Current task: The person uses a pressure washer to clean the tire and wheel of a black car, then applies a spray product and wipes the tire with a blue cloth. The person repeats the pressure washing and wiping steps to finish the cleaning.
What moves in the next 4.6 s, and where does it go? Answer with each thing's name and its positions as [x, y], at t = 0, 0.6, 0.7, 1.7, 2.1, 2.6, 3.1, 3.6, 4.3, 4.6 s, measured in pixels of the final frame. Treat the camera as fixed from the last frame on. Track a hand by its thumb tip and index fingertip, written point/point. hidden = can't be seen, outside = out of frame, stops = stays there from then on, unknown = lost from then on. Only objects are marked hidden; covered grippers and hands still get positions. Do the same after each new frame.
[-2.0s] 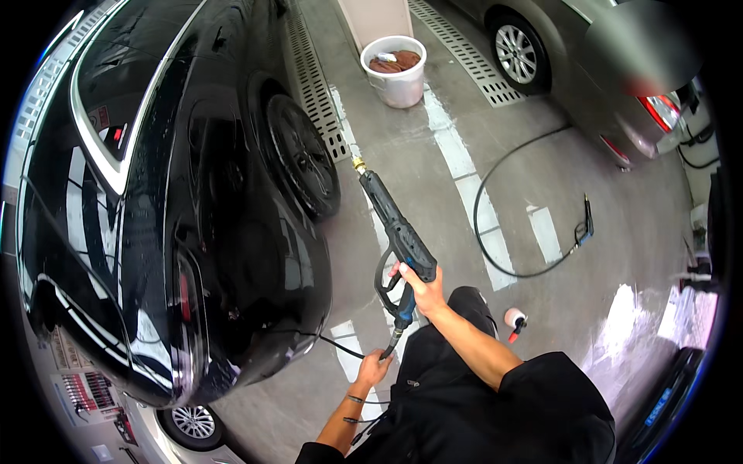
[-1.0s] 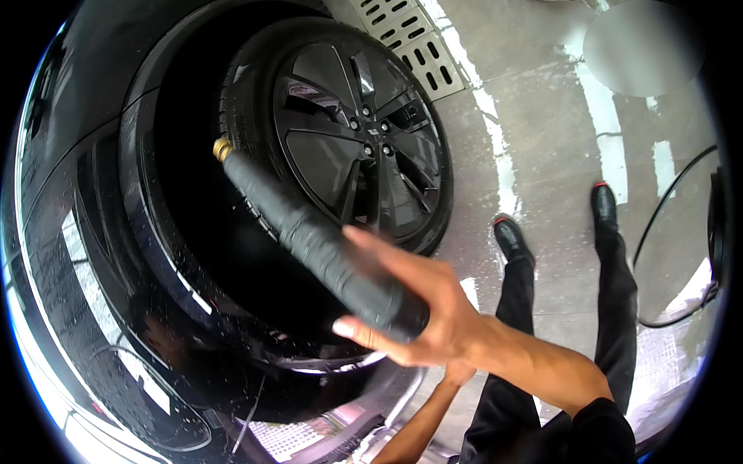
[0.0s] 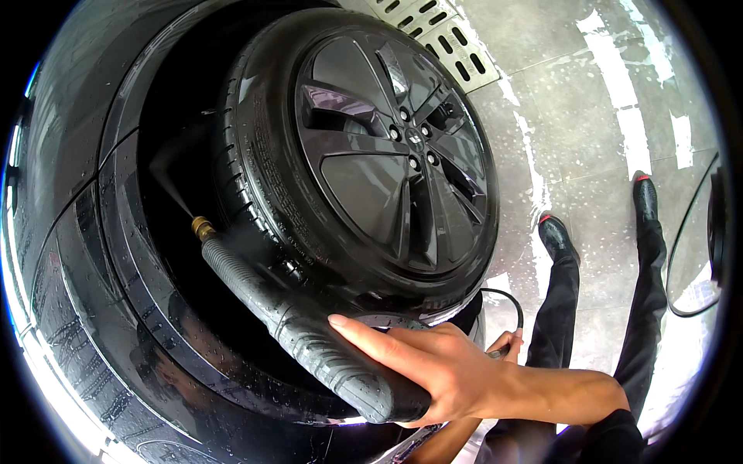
black pressure washer gun: [308, 334] [281, 189] [276, 188] [246, 79] [262, 34] [223, 42] [186, 77] [245, 38] outside outside
black pressure washer hose: [513, 302] hidden hidden hidden [453, 325] [429, 312] [434, 317] [439, 323] [426, 294] [426, 289]
left hand: [519, 333]/[518, 350] [509, 330]/[511, 338] [510, 330]/[512, 338] [487, 329]/[490, 320] [473, 309]/[476, 322] [451, 289]/[462, 297] [462, 300]/[470, 298] [465, 302]/[467, 323] [450, 268]/[453, 303] [453, 261]/[456, 300]
right hand: [383, 409]/[340, 311] [326, 306]/[320, 161] [322, 300]/[316, 151] [232, 135]/[254, 67] [243, 70]/[264, 46] [219, 80]/[239, 59] [188, 114]/[212, 80] [227, 83]/[251, 65] [260, 13]/[275, 16] [237, 14]/[257, 17]

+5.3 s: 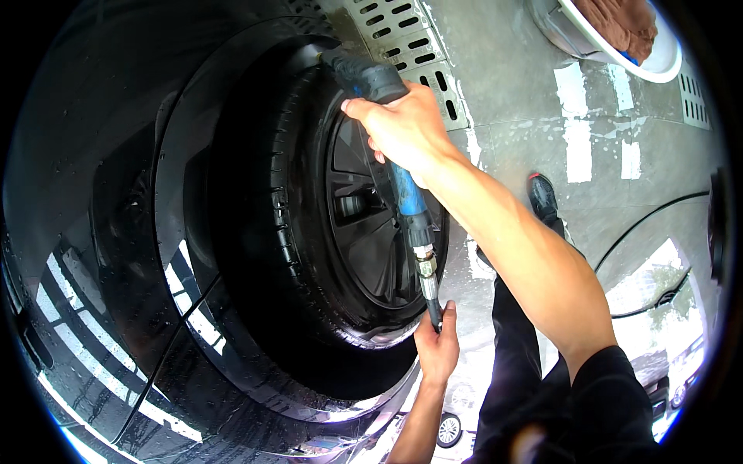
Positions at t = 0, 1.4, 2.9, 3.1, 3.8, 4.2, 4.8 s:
black pressure washer gun: [374, 87] [445, 178] [354, 287] [360, 259] [340, 277] [326, 277] [378, 241]
black pressure washer hose: [435, 316] [477, 275] [482, 280] [481, 283] [480, 288] stops
left hand: [451, 303]/[452, 322] [532, 245]/[532, 259] [502, 221]/[500, 226] [500, 227]/[500, 233] [497, 228]/[497, 235] [493, 231]/[494, 237] [501, 226]/[501, 233]
right hand: [349, 109]/[364, 113] [451, 215]/[470, 217] [369, 304]/[372, 284] [369, 285]/[375, 267] [360, 299]/[355, 279] [349, 299]/[342, 280] [379, 260]/[394, 245]

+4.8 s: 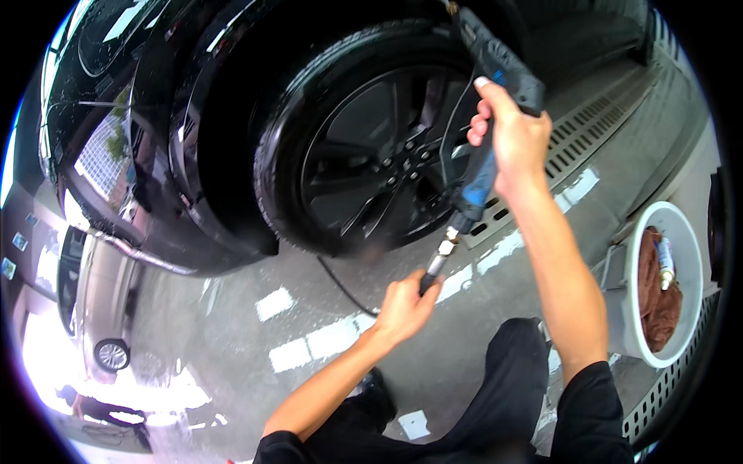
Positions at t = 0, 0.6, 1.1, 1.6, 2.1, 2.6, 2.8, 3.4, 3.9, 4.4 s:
black pressure washer gun: [505, 72] [426, 196] [377, 251] [367, 257] [364, 252] [344, 260] [339, 260] [333, 266] [334, 262] [330, 273]
black pressure washer hose: [348, 296] [367, 315] hidden hidden hidden [330, 261] [328, 263] [327, 265] [323, 260] [322, 266]
left hand: [442, 281]/[426, 292] [440, 373]/[428, 373] [417, 388]/[410, 391] [414, 385]/[407, 390] [406, 380]/[401, 382] [397, 383]/[398, 375] [395, 388]/[396, 382] [395, 386]/[395, 383] [393, 382]/[389, 383] [394, 390]/[392, 391]
right hand: [480, 82]/[486, 97] [438, 250]/[438, 258] [386, 294]/[381, 276] [373, 300]/[367, 247] [372, 297]/[372, 239] [357, 307]/[351, 255] [352, 304]/[345, 257] [345, 306]/[339, 259] [346, 302]/[339, 257] [339, 309]/[334, 270]

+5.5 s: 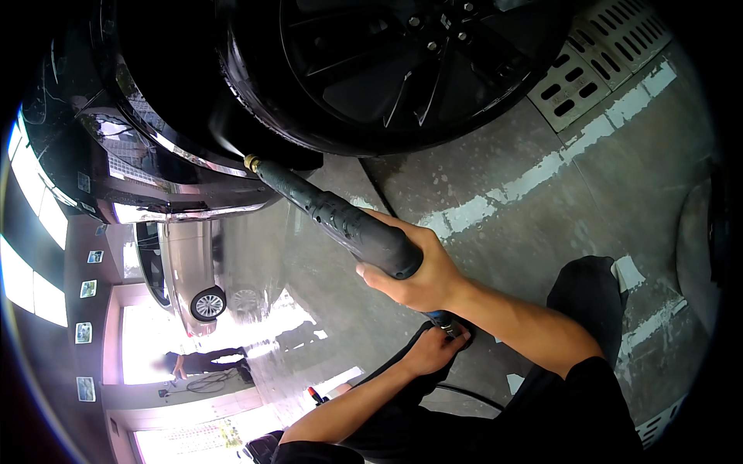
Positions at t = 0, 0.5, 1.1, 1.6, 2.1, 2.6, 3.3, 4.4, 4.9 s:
black pressure washer gun: [345, 224] [347, 219] [346, 213] [349, 152] [340, 159] [312, 193] [342, 163] [320, 193] [316, 185]
black pressure washer hose: [375, 189] [372, 186] [371, 186] [378, 190] [387, 194] [395, 199] hidden [425, 226] [413, 210]
left hand: [464, 335]/[466, 331] [466, 336]/[467, 329] [465, 333]/[465, 327] [452, 312]/[454, 292] [451, 311]/[455, 293] [451, 311]/[457, 297] [453, 306]/[456, 284] [465, 306]/[469, 279] [465, 300]/[468, 281]
right hand: [364, 272]/[356, 214] [368, 272]/[360, 215] [366, 268]/[357, 206] [389, 258]/[385, 151] [376, 265]/[377, 156] [366, 288]/[368, 176] [381, 276]/[407, 155] [370, 282]/[375, 173] [380, 291]/[377, 169]

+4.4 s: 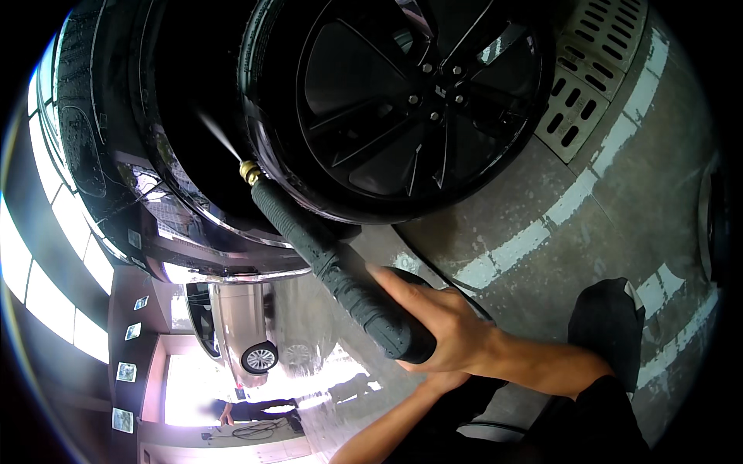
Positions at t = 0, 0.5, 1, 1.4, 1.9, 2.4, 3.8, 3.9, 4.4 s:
black pressure washer gun: [342, 276] [338, 271] [343, 296] [343, 271] [344, 272] [345, 274] stops
black pressure washer hose: [447, 282] [435, 269] [449, 276] [447, 273] [439, 269] [436, 270] [423, 275] stops
left hand: [487, 348]/[491, 324] [486, 343]/[490, 325] [452, 330]/[454, 315] [321, 304]/[359, 258] [321, 302]/[373, 261] [321, 296]/[371, 262] [321, 303]/[368, 274] [325, 297]/[371, 273] [323, 297]/[368, 272]
right hand: [386, 335]/[376, 261] [392, 342]/[378, 258] [390, 335]/[370, 286] [385, 324]/[367, 258] [378, 324]/[364, 264] [377, 322]/[363, 260] [371, 328]/[358, 270] stops

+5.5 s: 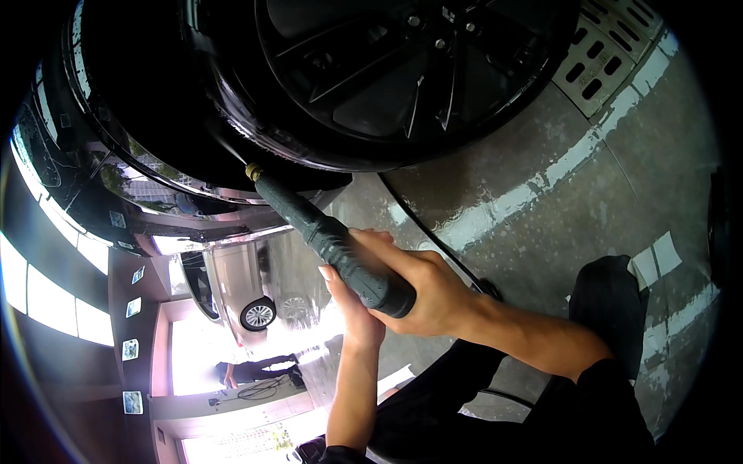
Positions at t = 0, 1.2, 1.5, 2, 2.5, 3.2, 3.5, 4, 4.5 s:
black pressure washer gun: [337, 246] [357, 267] [358, 270] [355, 275] [358, 274] [376, 242] [392, 231] [401, 230] [402, 226]
black pressure washer hose: [427, 232] [425, 244] [425, 247] [427, 246] [429, 240] [395, 208] [409, 198] [419, 197] [415, 195]
left hand: [310, 265]/[368, 232] [337, 281]/[384, 255] [336, 284]/[384, 257] [338, 290]/[385, 259] [337, 288]/[386, 259] [363, 259]/[396, 234] [373, 242]/[412, 223] [379, 240]/[416, 219] [383, 235]/[419, 217]
right hand: [367, 300]/[358, 227] [383, 313]/[373, 254] [384, 317]/[373, 258] [386, 319]/[373, 260] [386, 317]/[375, 259] [403, 294]/[385, 229] [413, 281]/[399, 237] [418, 280]/[406, 241] [419, 270]/[411, 238]

